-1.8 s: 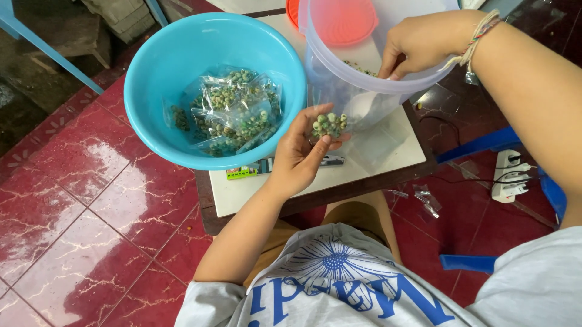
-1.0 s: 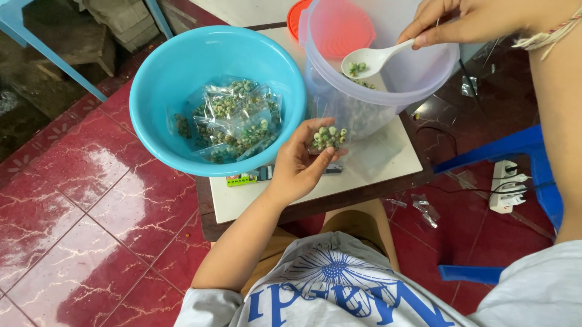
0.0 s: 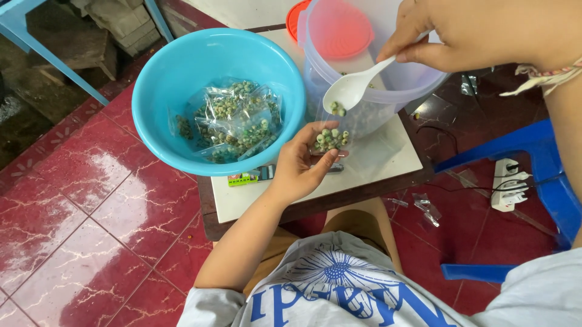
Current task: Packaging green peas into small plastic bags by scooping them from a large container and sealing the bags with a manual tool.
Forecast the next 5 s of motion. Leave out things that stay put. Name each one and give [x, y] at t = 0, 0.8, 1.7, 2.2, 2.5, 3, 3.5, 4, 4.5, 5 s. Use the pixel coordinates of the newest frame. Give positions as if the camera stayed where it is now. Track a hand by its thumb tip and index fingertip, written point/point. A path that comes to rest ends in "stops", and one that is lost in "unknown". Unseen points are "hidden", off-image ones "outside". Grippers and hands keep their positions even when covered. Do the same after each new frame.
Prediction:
white plastic spoon: [362, 80] [386, 35] [362, 104] stops
small clear bag of green peas: [331, 137] [326, 131] [339, 148] [323, 187] [320, 186] [320, 191] [319, 192] [320, 193] [321, 194] [321, 198]
left hand: [337, 150]/[336, 127] [326, 142]/[330, 119] [336, 159]/[338, 141] [320, 181]/[315, 171] [315, 183]/[313, 180] [313, 183]/[312, 181] [309, 180]/[311, 175] [311, 181]/[312, 174] [310, 182]/[313, 178] [312, 182]/[318, 182]
right hand: [399, 58]/[384, 56] [421, 33]/[404, 35] [368, 163]/[385, 122] [324, 172]/[321, 176] [325, 175]/[323, 184] [330, 173]/[322, 184] [323, 172]/[319, 175] [325, 173]/[320, 174] stops

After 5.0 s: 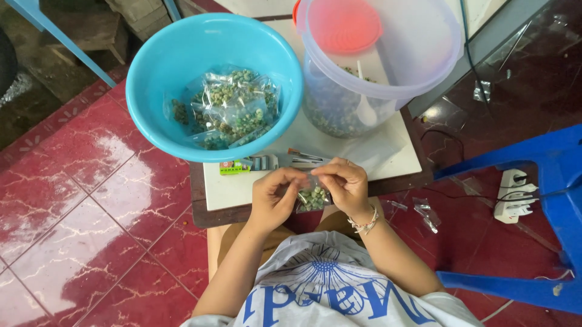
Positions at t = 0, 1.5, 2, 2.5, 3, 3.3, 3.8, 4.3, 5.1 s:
right hand: [320, 172]/[313, 172] [316, 172]/[314, 169] [317, 171]/[316, 169] [307, 180]/[309, 172] [314, 174]/[314, 178] [318, 172]/[315, 178] [314, 172]/[313, 178] [323, 167]/[320, 174] [316, 174]/[316, 180]

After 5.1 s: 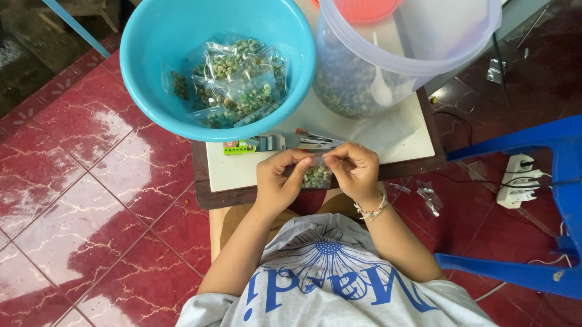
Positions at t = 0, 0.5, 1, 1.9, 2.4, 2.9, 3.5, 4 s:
left hand: [311, 157]/[316, 157] [313, 159]/[314, 156] [312, 160]/[309, 158] [310, 158]/[309, 157] [310, 157]/[312, 162] [316, 164]/[317, 164] [305, 167]/[310, 168] [300, 166]/[310, 164]
right hand: [325, 152]/[324, 159] [328, 154]/[326, 162] [328, 154]/[325, 161] [329, 151]/[324, 159] [322, 155]/[324, 162] [316, 161]/[320, 167] [315, 163]/[318, 169] [320, 160]/[324, 168]

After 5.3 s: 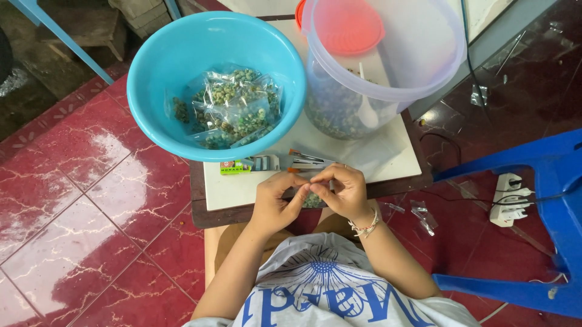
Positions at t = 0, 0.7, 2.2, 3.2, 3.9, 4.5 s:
small clear bag of green peas: [311, 196] [308, 194] [284, 183] [285, 183] [289, 186] [291, 186]
orange and silver stapler: [312, 162] [312, 162] [312, 159] [331, 153] [313, 178] [311, 179]
left hand: [310, 184]/[311, 188] [302, 179]/[306, 183] [299, 178]/[291, 162] [297, 179]/[287, 162] [301, 180]/[295, 165] [317, 188]/[304, 175]
right hand: [309, 183]/[313, 183] [316, 177]/[314, 180] [309, 167]/[309, 150] [350, 128]/[313, 149] [318, 157]/[318, 173] [317, 162]/[324, 178]

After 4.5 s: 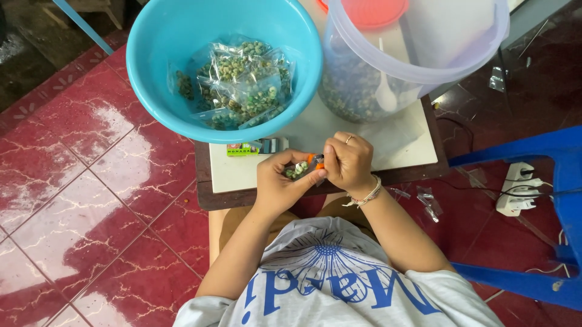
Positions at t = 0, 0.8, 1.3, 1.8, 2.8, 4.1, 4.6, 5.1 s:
small clear bag of green peas: [298, 169] [306, 168] [293, 161] [296, 164] [292, 158] [291, 160] [324, 99] [250, 96]
orange and silver stapler: [321, 162] [332, 157] [326, 160] [325, 162] [331, 146] [320, 146] stops
left hand: [326, 172]/[313, 158] [327, 176]/[318, 154] [309, 158]/[306, 151] [321, 169]/[309, 154] [300, 157]/[303, 156] [298, 161]/[296, 161] [286, 161]/[288, 142] [297, 160]/[299, 149]
right hand: [328, 144]/[334, 162] [342, 136]/[338, 156] [330, 142]/[327, 156] [332, 143]/[331, 159] [345, 130]/[338, 150] [303, 158]/[302, 154] [348, 109]/[349, 105] [325, 140]/[318, 131]

